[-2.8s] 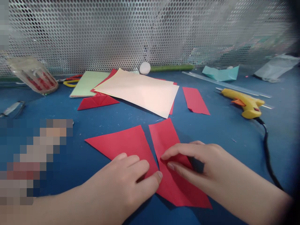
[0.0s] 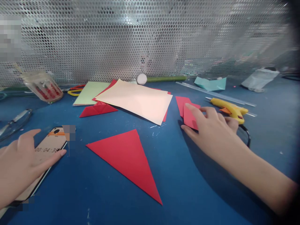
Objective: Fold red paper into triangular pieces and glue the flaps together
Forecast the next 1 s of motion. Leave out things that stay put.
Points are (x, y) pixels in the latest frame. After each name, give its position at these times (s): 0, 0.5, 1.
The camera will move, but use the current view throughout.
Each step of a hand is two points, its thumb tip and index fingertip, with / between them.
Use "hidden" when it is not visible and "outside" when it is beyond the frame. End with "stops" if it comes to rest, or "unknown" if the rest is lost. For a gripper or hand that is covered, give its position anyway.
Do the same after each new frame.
right hand: (186, 120)/(188, 108) (184, 124)/(183, 111) (165, 135)/(162, 123)

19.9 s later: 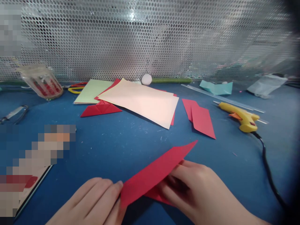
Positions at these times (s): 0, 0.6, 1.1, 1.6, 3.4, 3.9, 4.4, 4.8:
large folded red paper: (152, 176) (152, 175) (150, 175) (152, 176) (155, 188) (151, 186) (150, 185) (148, 188)
right hand: (161, 179)/(158, 189) (155, 189)/(167, 196) (153, 185)/(144, 184) (154, 196)/(143, 209) (160, 177)/(145, 165) (163, 153)/(156, 138) (164, 159)/(151, 149) (168, 161)/(145, 160)

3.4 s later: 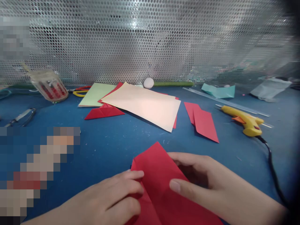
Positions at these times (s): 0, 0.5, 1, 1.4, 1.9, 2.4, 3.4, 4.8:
large folded red paper: (158, 191) (155, 189) (153, 189) (151, 191) (148, 192) (146, 192) (147, 193) (147, 195)
right hand: (163, 180)/(148, 168) (166, 156)/(158, 141) (167, 162)/(153, 152) (171, 164)/(148, 163) (160, 174)/(143, 171) (168, 180)/(141, 174) (171, 182)/(141, 174) (163, 186)/(150, 185)

